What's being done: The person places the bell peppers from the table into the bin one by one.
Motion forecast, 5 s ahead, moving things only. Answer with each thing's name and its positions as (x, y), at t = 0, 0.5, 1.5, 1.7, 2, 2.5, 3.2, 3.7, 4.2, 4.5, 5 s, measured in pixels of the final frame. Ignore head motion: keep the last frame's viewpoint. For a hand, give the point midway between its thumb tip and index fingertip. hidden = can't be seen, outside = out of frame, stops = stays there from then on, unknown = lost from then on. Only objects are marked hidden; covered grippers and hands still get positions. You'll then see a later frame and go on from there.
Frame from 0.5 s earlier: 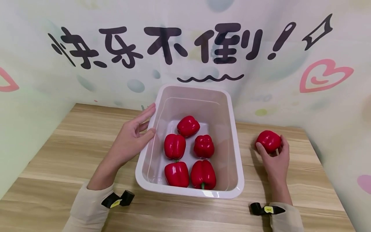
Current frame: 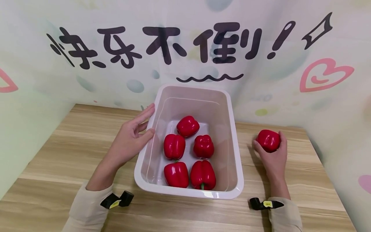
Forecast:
red bell pepper: (268, 140) (268, 140) (263, 132) (259, 132) (256, 131) (254, 132) (247, 133) (244, 133) (239, 133) (235, 133) (235, 133)
right hand: (267, 136) (268, 135) (265, 127) (261, 127) (257, 128) (257, 129) (248, 132) (245, 132) (240, 133) (237, 133) (236, 134)

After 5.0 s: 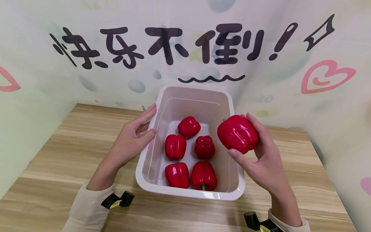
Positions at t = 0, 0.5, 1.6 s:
red bell pepper: (238, 134) (179, 166) (179, 166)
right hand: (238, 135) (237, 134) (245, 129)

